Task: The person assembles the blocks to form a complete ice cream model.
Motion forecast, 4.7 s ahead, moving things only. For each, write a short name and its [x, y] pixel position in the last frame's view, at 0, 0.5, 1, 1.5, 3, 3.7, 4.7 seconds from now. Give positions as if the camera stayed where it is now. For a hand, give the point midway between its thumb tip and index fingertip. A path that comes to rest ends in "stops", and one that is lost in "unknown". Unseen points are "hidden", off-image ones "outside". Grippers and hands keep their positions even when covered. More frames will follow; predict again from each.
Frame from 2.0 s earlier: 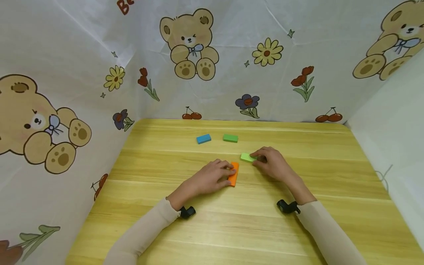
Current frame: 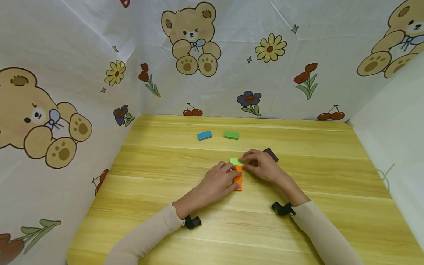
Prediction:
dark purple block: [271, 155] [271, 155] [271, 155] [269, 155] [245, 146] [238, 145] [237, 153]
right hand: [244, 164] [245, 165] [248, 163] [277, 155] [253, 145] [246, 144] [246, 152]

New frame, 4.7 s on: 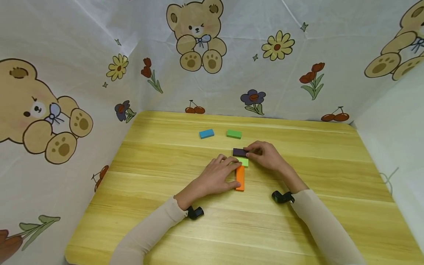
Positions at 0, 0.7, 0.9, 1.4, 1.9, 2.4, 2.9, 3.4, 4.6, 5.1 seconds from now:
green block: [234, 134] [234, 134] [234, 134] [234, 134] [234, 134] [233, 134] [233, 134] [235, 138] [239, 147] [239, 148]
right hand: [249, 152] [249, 155] [249, 155] [249, 155] [247, 143] [242, 132] [241, 132] [244, 137] [247, 147] [247, 148]

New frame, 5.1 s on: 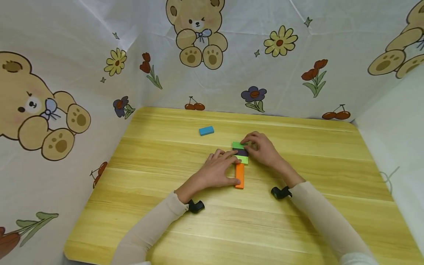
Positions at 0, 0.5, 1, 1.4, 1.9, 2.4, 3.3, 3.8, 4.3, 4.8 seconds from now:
blue block: [206, 130] [206, 130] [206, 130] [206, 130] [206, 130] [207, 131] [212, 131] [225, 131] [236, 132] [242, 133]
left hand: [244, 173] [243, 173] [243, 173] [244, 173] [234, 151] [206, 129] [210, 129] [224, 129] [235, 129] [241, 130]
right hand: [247, 146] [245, 157] [243, 161] stops

